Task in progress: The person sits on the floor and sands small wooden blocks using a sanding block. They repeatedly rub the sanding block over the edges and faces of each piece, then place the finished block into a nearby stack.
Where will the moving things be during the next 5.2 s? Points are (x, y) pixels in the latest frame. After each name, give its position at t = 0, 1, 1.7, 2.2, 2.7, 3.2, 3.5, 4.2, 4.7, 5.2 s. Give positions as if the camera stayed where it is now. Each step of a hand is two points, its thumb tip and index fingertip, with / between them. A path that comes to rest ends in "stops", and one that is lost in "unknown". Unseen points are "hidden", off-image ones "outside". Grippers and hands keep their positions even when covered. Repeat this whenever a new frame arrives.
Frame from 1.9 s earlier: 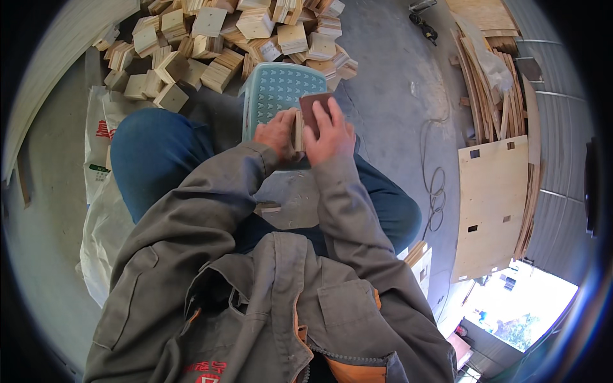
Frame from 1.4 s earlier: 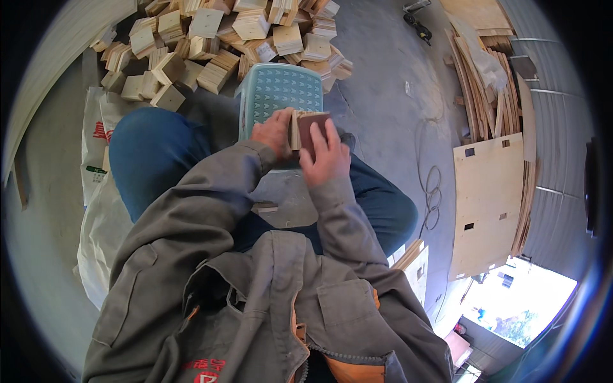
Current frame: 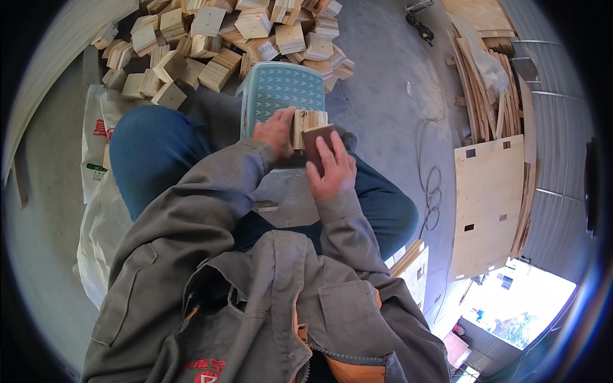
dark red sanding block: (321, 148) (326, 160) (331, 138) (337, 123) (334, 143) (333, 121) (338, 106) (321, 112) (313, 159) (325, 171)
right hand: (311, 166)/(318, 140) (315, 178)/(323, 152) (318, 152)/(331, 127) (326, 137)/(337, 113) (322, 158)/(335, 132) (323, 136)/(334, 111) (327, 117)/(340, 95) (311, 127)/(321, 101) (303, 179)/(308, 153) (313, 189)/(327, 164)

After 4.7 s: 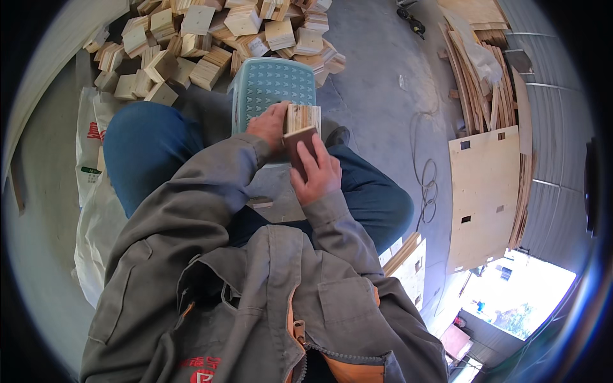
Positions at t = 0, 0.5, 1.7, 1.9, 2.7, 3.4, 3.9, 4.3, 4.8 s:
dark red sanding block: (304, 151) (317, 163) (321, 158) (321, 159) (331, 121) (338, 152) (337, 152) stops
left hand: (291, 139)/(288, 106) (287, 145)/(282, 101) (288, 137)/(280, 88) (289, 138)/(277, 91) (303, 134)/(288, 97) (295, 145)/(289, 101) (304, 147)/(316, 104) (313, 141)/(315, 133) (289, 80)/(279, 83)
right hand: (295, 172)/(298, 145) (305, 182)/(318, 156) (309, 169)/(326, 148) (310, 170)/(327, 149) (319, 128)/(341, 110) (326, 162)/(346, 141) (326, 160)/(348, 141) unknown

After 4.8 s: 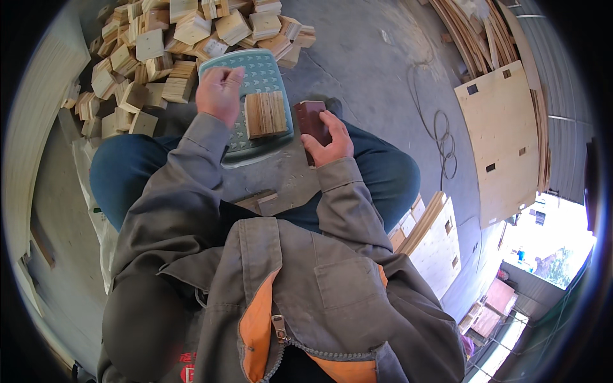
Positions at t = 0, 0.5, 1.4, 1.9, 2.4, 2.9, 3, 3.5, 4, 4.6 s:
layered plywood block: (265, 115) (265, 115) (266, 114) (275, 111) (270, 110) (276, 111) (275, 111) (276, 112) (277, 108) (274, 104)
dark red sanding block: (312, 126) (310, 124) (286, 87) (304, 144) (286, 72) (307, 145) (307, 139) (300, 97) (296, 123) (277, 125)
left hand: (240, 72)/(233, 78) (232, 102)/(222, 82) (269, 132)/(255, 95) (273, 130)/(258, 94) (271, 131)/(257, 94) (273, 134)/(259, 95) (272, 134)/(259, 95) (273, 134)/(261, 94) (276, 130)/(263, 96) (271, 128)/(261, 96)
right hand: (304, 139)/(322, 114) (301, 136)/(319, 111) (278, 103)/(289, 77) (295, 162)/(304, 132) (279, 85)/(287, 60) (301, 158)/(312, 128) (300, 148)/(311, 119) (296, 100)/(302, 81) (291, 145)/(291, 117) (274, 147)/(273, 117)

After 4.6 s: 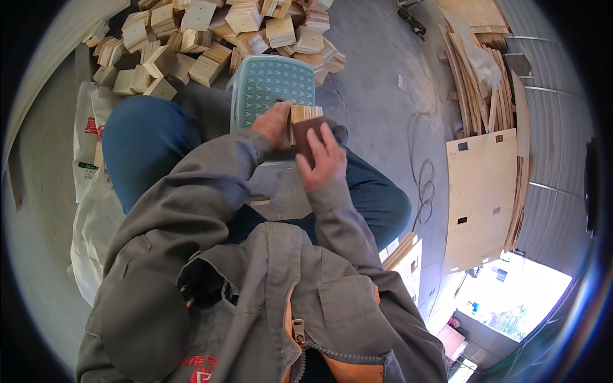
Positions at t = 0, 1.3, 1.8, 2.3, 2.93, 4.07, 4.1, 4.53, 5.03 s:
dark red sanding block: (310, 140) (312, 146) (313, 107) (312, 143) (311, 133) (317, 120) (316, 114) (323, 107) (328, 170)
left hand: (293, 140)/(293, 107) (303, 146)/(298, 109) (303, 148)/(303, 109) (300, 140)/(294, 106) (302, 141)/(296, 107) (297, 139)/(292, 102) stops
right hand: (300, 158)/(310, 132) (303, 166)/(310, 140) (302, 120)/(313, 98) (304, 163)/(311, 135) (302, 151)/(309, 125) (309, 138)/(318, 113) (309, 132)/(318, 106) (312, 124)/(322, 100) (316, 187)/(332, 165)

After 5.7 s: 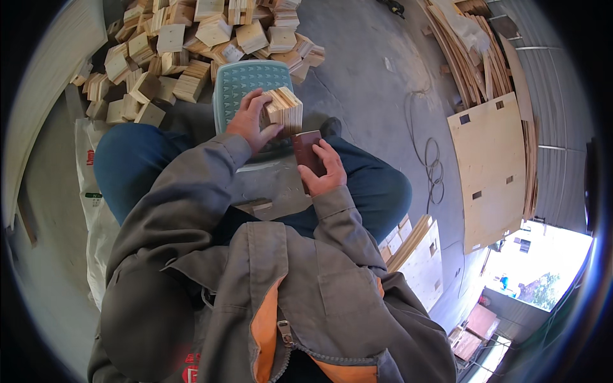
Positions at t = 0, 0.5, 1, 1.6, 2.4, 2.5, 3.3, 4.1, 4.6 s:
dark red sanding block: (309, 157) (309, 159) (311, 146) (295, 87) (293, 123) (290, 92) (294, 120) (306, 141) (306, 85)
left hand: (277, 134)/(268, 97) (281, 138)/(268, 92) (276, 128)/(260, 86) (277, 132)/(266, 94) (281, 131)/(268, 94) (280, 132)/(268, 95) (280, 124)/(270, 99) stops
right hand: (301, 170)/(315, 147) (302, 170)/(316, 148) (300, 166)/(316, 138) (289, 105)/(297, 81) (287, 142)/(292, 114) (284, 108)/(290, 83) (287, 139)/(291, 112) (295, 158)/(303, 131) (297, 98)/(309, 77)

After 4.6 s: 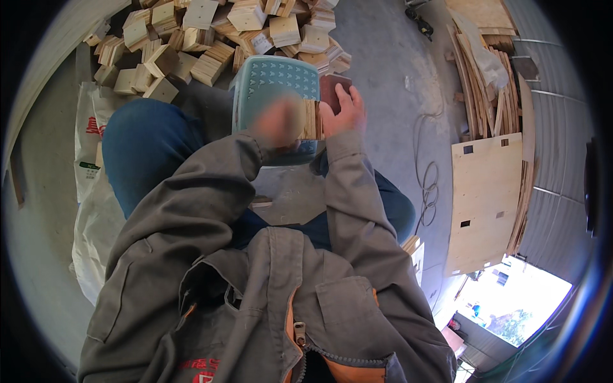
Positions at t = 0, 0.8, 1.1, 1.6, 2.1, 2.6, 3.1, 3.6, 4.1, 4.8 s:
layered plywood block: (308, 119) (305, 119) (303, 119) (297, 122) (303, 114) (311, 113) (314, 112) (288, 114) (286, 116) (292, 114)
dark red sanding block: (335, 95) (329, 92) (326, 115) (316, 120) (318, 128) (323, 142) (344, 152) (320, 146) (310, 90) (316, 144)
left hand: (303, 143)/(299, 102) (296, 139)/(295, 102) (298, 139)/(297, 104) (301, 126)/(303, 110) (302, 129)/(302, 111) (300, 144)/(296, 99) (298, 138)/(295, 96) (282, 136)/(282, 85) (283, 136)/(280, 91) (285, 135)/(282, 94)
right hand: (324, 107)/(339, 87) (317, 107)/(329, 85) (313, 130)/(325, 106) (304, 136)/(313, 111) (304, 146)/(314, 119) (310, 159)/(324, 133) (330, 160)/(353, 141) (306, 163)/(323, 139) (298, 108)/(307, 85) (304, 161)/(315, 136)

